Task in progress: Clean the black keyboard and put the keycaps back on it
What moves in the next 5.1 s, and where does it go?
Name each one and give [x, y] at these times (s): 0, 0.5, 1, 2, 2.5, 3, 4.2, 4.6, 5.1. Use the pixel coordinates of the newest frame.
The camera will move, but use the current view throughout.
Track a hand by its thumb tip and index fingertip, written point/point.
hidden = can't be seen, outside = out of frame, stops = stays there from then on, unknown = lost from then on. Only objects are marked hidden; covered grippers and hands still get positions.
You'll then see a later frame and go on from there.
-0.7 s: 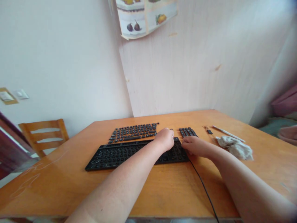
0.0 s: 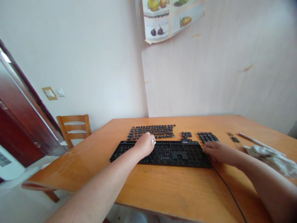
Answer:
white cleaning wipe: [153, 142] [126, 142] [120, 146] [156, 146] [167, 147] [140, 149] [145, 152] [162, 151] [163, 154]
left hand: [152, 142]/[154, 144] [127, 142]/[128, 144] [121, 146]/[123, 147] [154, 148]/[158, 149] [166, 149]/[169, 149] [141, 149]/[142, 151] [145, 152]/[148, 154] [161, 152]/[164, 154] [163, 156]/[166, 157]

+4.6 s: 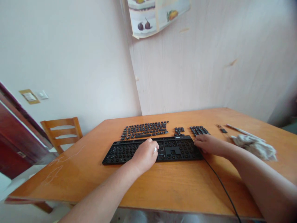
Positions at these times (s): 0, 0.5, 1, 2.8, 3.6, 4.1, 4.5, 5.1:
white cleaning wipe: [155, 149] [156, 152] [147, 154] [108, 157] [138, 157] [154, 156] [160, 159] [127, 158]
left hand: [154, 150]/[158, 151] [157, 153]/[160, 154] [147, 155]/[151, 156] [109, 157]/[112, 157] [139, 158]/[143, 159] [153, 157]/[158, 158] [159, 159]/[163, 160] [127, 159]/[131, 160]

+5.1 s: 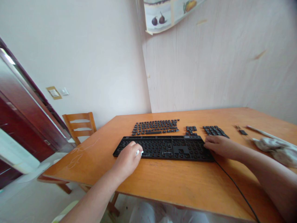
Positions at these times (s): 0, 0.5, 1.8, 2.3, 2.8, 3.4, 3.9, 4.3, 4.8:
white cleaning wipe: [139, 152] [119, 151] [158, 151] hidden hidden hidden [158, 148] [158, 151] hidden
left hand: [139, 152]/[142, 154] [120, 152]/[122, 152] [159, 153]/[162, 155] [162, 152]/[161, 154] [162, 153]/[160, 155] [162, 152]/[160, 156] [160, 149]/[161, 151] [158, 151]/[162, 153] [158, 151]/[161, 154]

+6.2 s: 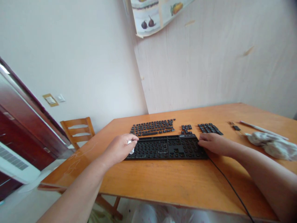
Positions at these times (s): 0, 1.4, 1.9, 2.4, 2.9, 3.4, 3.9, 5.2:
white cleaning wipe: [131, 147] [110, 166] [112, 168] [110, 168] [124, 154] [165, 142] [172, 156] [143, 173]
left hand: [137, 141]/[139, 141] [112, 160]/[117, 150] [113, 163]/[120, 154] [110, 162]/[116, 153] [132, 156]/[132, 152] [165, 143]/[169, 145] [172, 156]/[178, 158] [144, 158]/[146, 153]

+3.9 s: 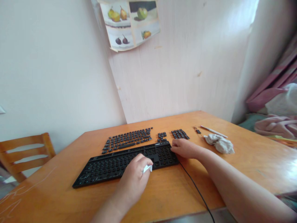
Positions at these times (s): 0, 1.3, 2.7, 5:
white cleaning wipe: [148, 168] [114, 198] [130, 190] [206, 152]
left hand: [148, 169]/[153, 169] [117, 178]/[120, 171] [129, 187]/[137, 176] [140, 191]/[143, 191]
right hand: [173, 149]/[176, 151] [115, 214]/[114, 183] [135, 185]/[135, 188] [213, 154]/[209, 145]

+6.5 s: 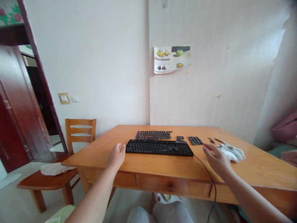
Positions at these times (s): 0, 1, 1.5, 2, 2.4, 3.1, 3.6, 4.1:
black keyboard: [158, 147] [157, 151] [158, 148] [158, 149] [160, 154] stops
left hand: [125, 146]/[122, 145] [124, 147]/[123, 154] [127, 143]/[124, 152] [126, 141]/[126, 148] [123, 132]/[124, 137] [127, 132]/[129, 137] stops
right hand: [205, 149]/[204, 147] [192, 152]/[190, 152] [191, 149]/[190, 150] [192, 151]/[192, 151] [192, 145]/[194, 143] [146, 130]/[146, 131] [140, 131]/[140, 132] [140, 132]/[141, 133]

